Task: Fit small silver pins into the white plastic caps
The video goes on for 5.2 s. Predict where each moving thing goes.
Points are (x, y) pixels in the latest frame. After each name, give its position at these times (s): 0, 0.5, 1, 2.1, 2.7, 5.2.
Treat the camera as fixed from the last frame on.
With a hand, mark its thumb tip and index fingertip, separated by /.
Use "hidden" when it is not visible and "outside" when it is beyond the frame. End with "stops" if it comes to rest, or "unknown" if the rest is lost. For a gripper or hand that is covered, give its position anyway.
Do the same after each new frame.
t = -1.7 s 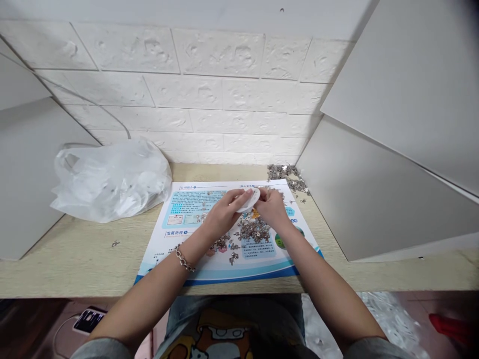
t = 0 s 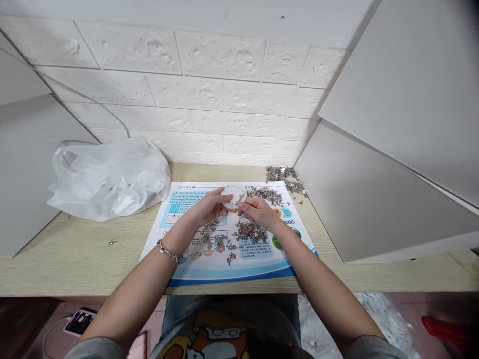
white plastic cap: (234, 196) (233, 195) (232, 189) (238, 195) (237, 202) (73, 232)
left hand: (236, 198)/(235, 195) (237, 198)/(235, 193) (237, 197)/(232, 188) (227, 199)/(246, 194) (234, 191)/(233, 203) unknown
right hand: (238, 204)/(240, 216) (238, 204)/(239, 216) (238, 203)/(239, 215) (249, 193)/(256, 200) (248, 195)/(255, 203) (238, 206)/(234, 201)

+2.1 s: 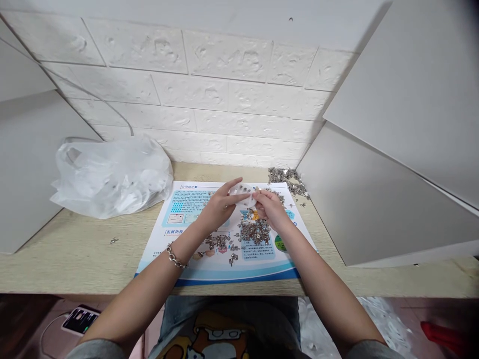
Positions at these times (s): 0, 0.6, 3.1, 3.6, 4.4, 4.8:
white plastic cap: (244, 195) (242, 202) (78, 229) stops
left hand: (230, 200)/(249, 195) (237, 192)/(236, 203) unknown
right hand: (253, 194)/(259, 201) (252, 196)/(259, 204) (241, 207)/(237, 202) (243, 205)/(239, 203) (249, 200)/(245, 201) (253, 190)/(246, 200)

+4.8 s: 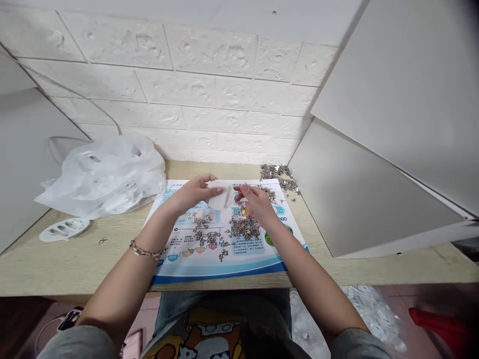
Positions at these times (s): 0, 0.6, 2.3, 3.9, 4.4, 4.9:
left hand: (224, 187)/(220, 187) (216, 190)/(223, 184) (171, 200)/(165, 193) (223, 196)/(226, 195) (218, 192)/(219, 183) (214, 190)/(219, 183)
right hand: (241, 186)/(236, 196) (236, 201)/(226, 197) (237, 194)/(238, 199) unknown

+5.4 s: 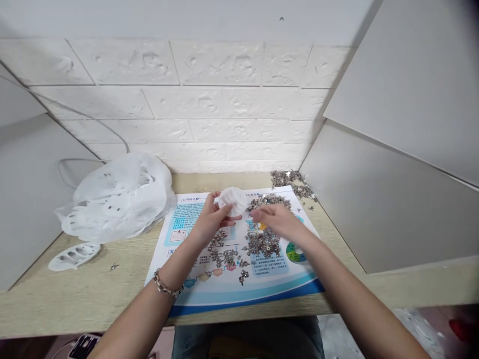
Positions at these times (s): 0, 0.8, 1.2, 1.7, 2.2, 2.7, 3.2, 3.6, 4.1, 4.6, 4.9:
white plastic cap: (232, 202) (239, 217) (234, 213) (234, 214) (235, 215) (235, 214) (235, 214) (244, 221) (242, 223) (241, 215) (240, 215)
left hand: (235, 205)/(227, 198) (242, 218)/(242, 216) (237, 211)/(236, 203) (235, 210)/(234, 201) (236, 211)/(232, 202) (234, 211)/(231, 201) (232, 212)/(238, 206) (247, 215)/(250, 216) (244, 212)/(247, 219) unknown
right hand: (257, 210)/(260, 218) (280, 175)/(280, 178) (284, 180)/(287, 181) (281, 179)/(284, 179) (279, 176)/(278, 176) (274, 175)/(275, 178) (266, 173)/(271, 182) (243, 204)/(253, 211) (243, 207)/(250, 214) (247, 205)/(246, 203) (247, 206)/(244, 204)

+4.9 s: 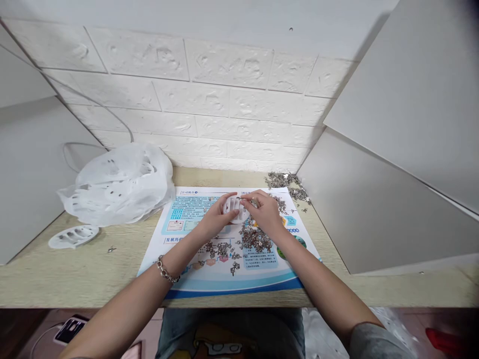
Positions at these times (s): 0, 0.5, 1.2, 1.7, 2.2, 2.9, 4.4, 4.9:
white plastic cap: (236, 209) (233, 208) (234, 209) (239, 216) (238, 216) (242, 218) (236, 208) (240, 209)
left hand: (241, 210)/(237, 194) (242, 211)/(239, 196) (240, 208)/(237, 197) (239, 216)/(240, 206) (243, 215)/(243, 205) (247, 215)/(246, 205) (240, 213)/(244, 199) (240, 216)/(244, 206)
right hand: (243, 201)/(240, 199) (244, 205)/(238, 201) (243, 205)/(238, 201) (255, 190)/(247, 199) (249, 194)/(248, 210) (247, 200)/(249, 213) (242, 208)/(243, 211) (245, 209)/(252, 212)

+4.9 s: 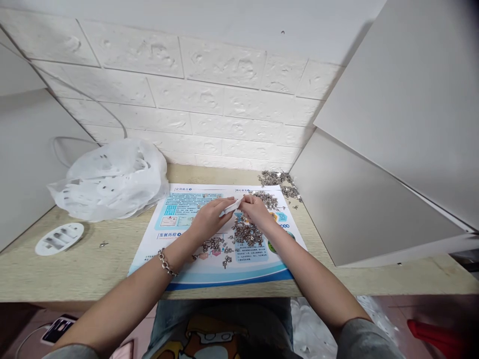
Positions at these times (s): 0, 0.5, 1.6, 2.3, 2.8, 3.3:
white plastic cap: (233, 205) (225, 204) (223, 200) (228, 197) (219, 194) (221, 196)
left hand: (232, 212)/(236, 202) (226, 199)/(226, 200) (229, 200)/(226, 197) (226, 200)/(224, 193) (226, 200)/(224, 196) (225, 203)/(226, 196)
right hand: (237, 205)/(244, 208) (237, 200)/(239, 212) (233, 203)/(235, 216) (241, 194)/(256, 206) (265, 185)/(265, 185) (261, 183)/(263, 184)

